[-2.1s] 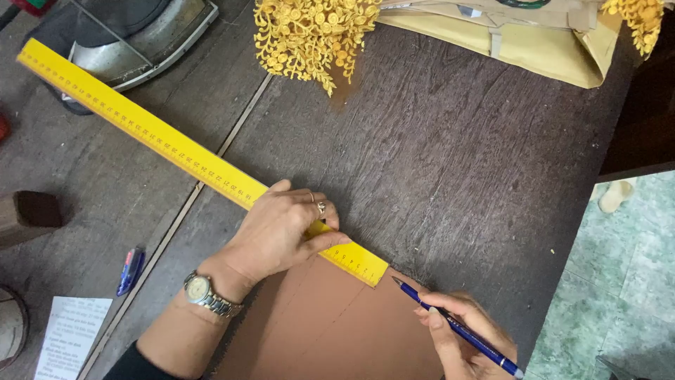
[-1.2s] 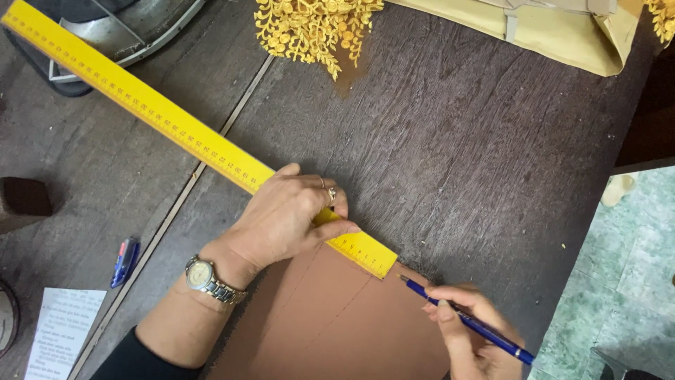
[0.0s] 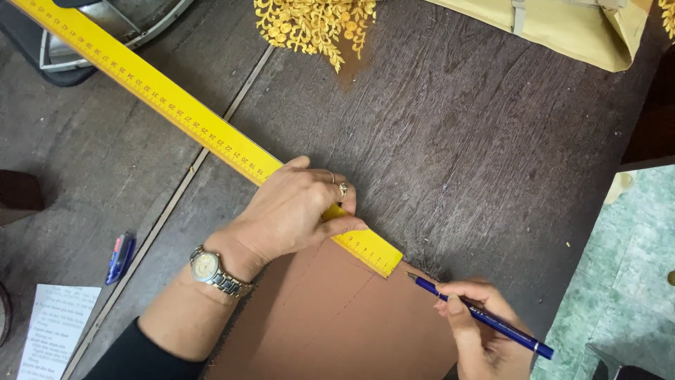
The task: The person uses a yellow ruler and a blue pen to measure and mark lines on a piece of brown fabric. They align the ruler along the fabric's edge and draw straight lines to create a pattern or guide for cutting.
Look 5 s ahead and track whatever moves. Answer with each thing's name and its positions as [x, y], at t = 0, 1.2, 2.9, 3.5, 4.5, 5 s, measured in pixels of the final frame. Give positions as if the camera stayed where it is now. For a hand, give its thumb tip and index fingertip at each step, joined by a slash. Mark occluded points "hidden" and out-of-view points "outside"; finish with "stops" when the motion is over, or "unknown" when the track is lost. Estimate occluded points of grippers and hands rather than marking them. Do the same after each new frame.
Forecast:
yellow ruler: [194, 120] outside [321, 108] [276, 113] [253, 118] [252, 118]
blue pen: [479, 315] [456, 358] [475, 224] [528, 263] [472, 280] [466, 293]
left hand: [366, 229]/[340, 221] outside/[398, 363] [465, 226]/[437, 223] [402, 223]/[372, 214] [381, 221]/[349, 211] [380, 219]/[350, 209]
right hand: [453, 294]/[441, 293] [431, 347]/[419, 343] [461, 221]/[452, 218] [522, 250]/[494, 233] [458, 278]/[447, 272] [450, 286]/[435, 281]

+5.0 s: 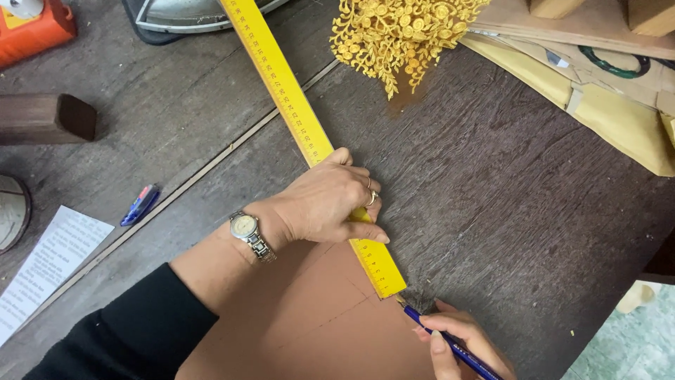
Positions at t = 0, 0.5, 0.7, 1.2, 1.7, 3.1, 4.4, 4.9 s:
blue pen: [451, 344] [447, 346] [446, 346] [447, 347] [446, 347] [442, 347] [446, 353] [434, 350]
right hand: [437, 331]/[423, 322] [431, 331]/[418, 321] [431, 329]/[414, 325] [432, 328]/[414, 324] [434, 329]/[413, 327] [425, 329]/[408, 326] [429, 331]/[411, 333] [418, 330]/[402, 331]

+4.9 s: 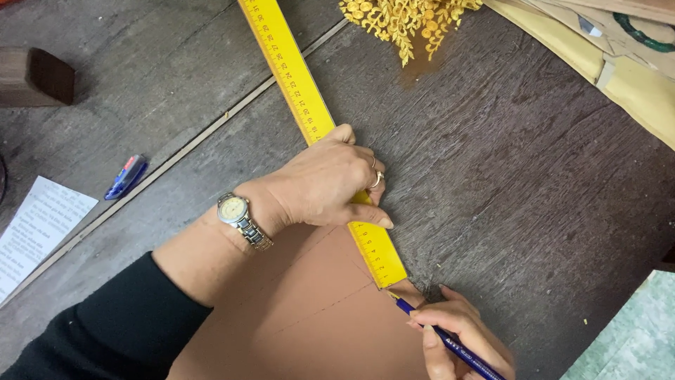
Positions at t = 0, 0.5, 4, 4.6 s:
yellow ruler: [302, 93] [302, 94] [299, 99] [290, 80]
blue pen: [447, 339] [446, 340] [474, 316] [471, 354]
left hand: [391, 230]/[363, 208] [390, 229]/[362, 207] [398, 265]/[365, 237] [385, 241]/[357, 219]
right hand: [430, 317]/[412, 318] [422, 318]/[407, 320] [479, 314]/[461, 307] [455, 342]/[441, 326]

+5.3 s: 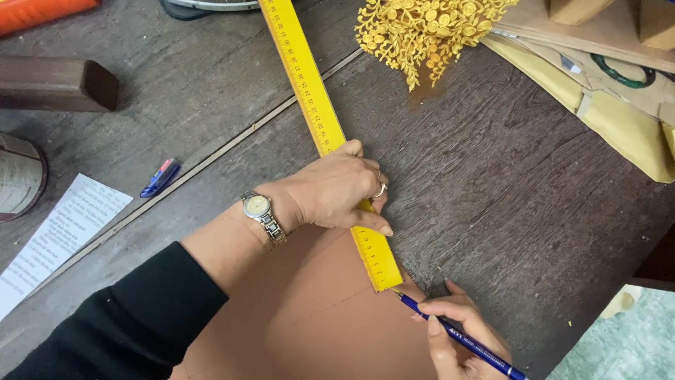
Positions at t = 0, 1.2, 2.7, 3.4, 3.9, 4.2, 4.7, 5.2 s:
yellow ruler: [315, 102] [318, 108] [320, 111] [328, 109] [317, 193] [289, 132] [288, 113] [286, 112]
blue pen: [460, 336] [447, 337] [446, 336] [509, 335] [491, 332] [480, 331] [464, 329] [451, 333]
left hand: [391, 238]/[368, 218] [392, 238]/[368, 218] [392, 238]/[371, 217] [408, 251]/[380, 227] [349, 252]/[352, 265] [376, 283]/[352, 262] [372, 242]/[351, 222] [371, 243]/[347, 225]
right hand: [437, 316]/[422, 309] [421, 318]/[409, 314] [419, 318]/[407, 314] [483, 312]/[473, 306] unknown

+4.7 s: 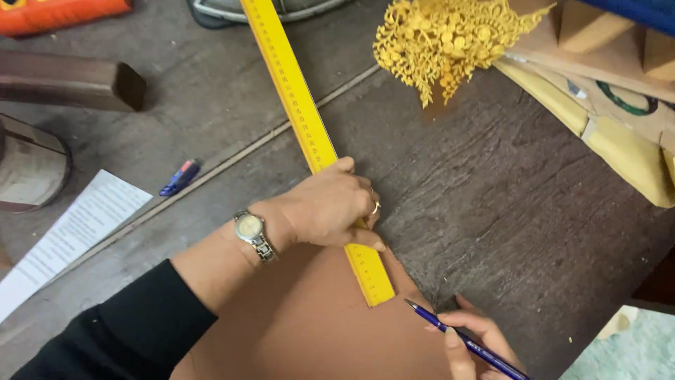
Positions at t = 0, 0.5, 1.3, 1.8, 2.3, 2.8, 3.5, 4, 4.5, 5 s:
yellow ruler: [308, 126] [306, 125] [307, 129] [306, 130] [308, 131] [309, 132] [298, 129] [295, 134] stops
blue pen: [466, 341] [455, 344] [439, 348] [438, 349] [432, 348] [429, 352] [443, 350] [423, 351] stops
left hand: [382, 252]/[361, 232] [380, 253]/[357, 234] [378, 256]/[356, 235] [377, 255]/[355, 235] [378, 255]/[354, 234] [378, 255]/[355, 233] [370, 256]/[345, 236] [367, 258]/[340, 239] stops
right hand: [454, 325]/[441, 320] [431, 324]/[420, 321] [412, 328]/[403, 329] [412, 329]/[401, 331] [408, 328]/[397, 329] [410, 324]/[391, 331] [421, 336]/[405, 329] [405, 341]/[390, 335] [404, 337]/[387, 333] [398, 340]/[385, 337]

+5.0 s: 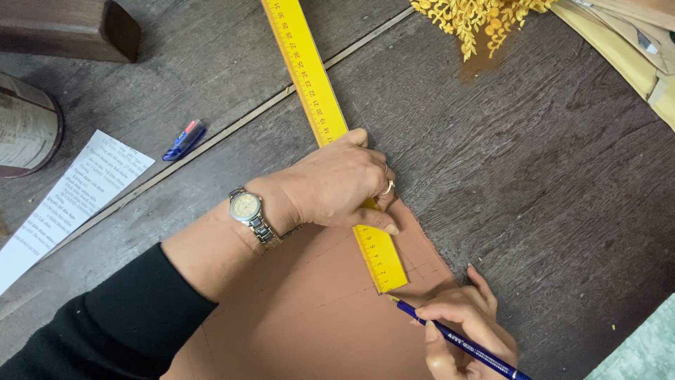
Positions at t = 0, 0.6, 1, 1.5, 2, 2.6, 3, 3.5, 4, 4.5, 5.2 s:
yellow ruler: [319, 93] [319, 94] [311, 94] [298, 97] [298, 100] [299, 101] [300, 101] [286, 97] [286, 103] stops
blue pen: [459, 340] [451, 342] [475, 345] [446, 348] [432, 347] [427, 349] [427, 350] [438, 348] [418, 351] [411, 354] [405, 354]
left hand: [397, 236]/[367, 214] [396, 237]/[367, 215] [393, 239]/[362, 217] [381, 243]/[352, 220] [380, 243]/[352, 220] [381, 242]/[352, 220] [381, 242]/[350, 219] [368, 244]/[340, 222] [364, 248]/[338, 225] stops
right hand: [434, 326]/[419, 322] [426, 325]/[414, 327] [453, 325]/[437, 323] [429, 328]/[417, 327] [413, 325]/[401, 330] [407, 329]/[395, 329] [409, 332]/[395, 331] [423, 331]/[410, 326] [402, 333]/[387, 332] [396, 336]/[383, 330] [386, 334]/[374, 336]

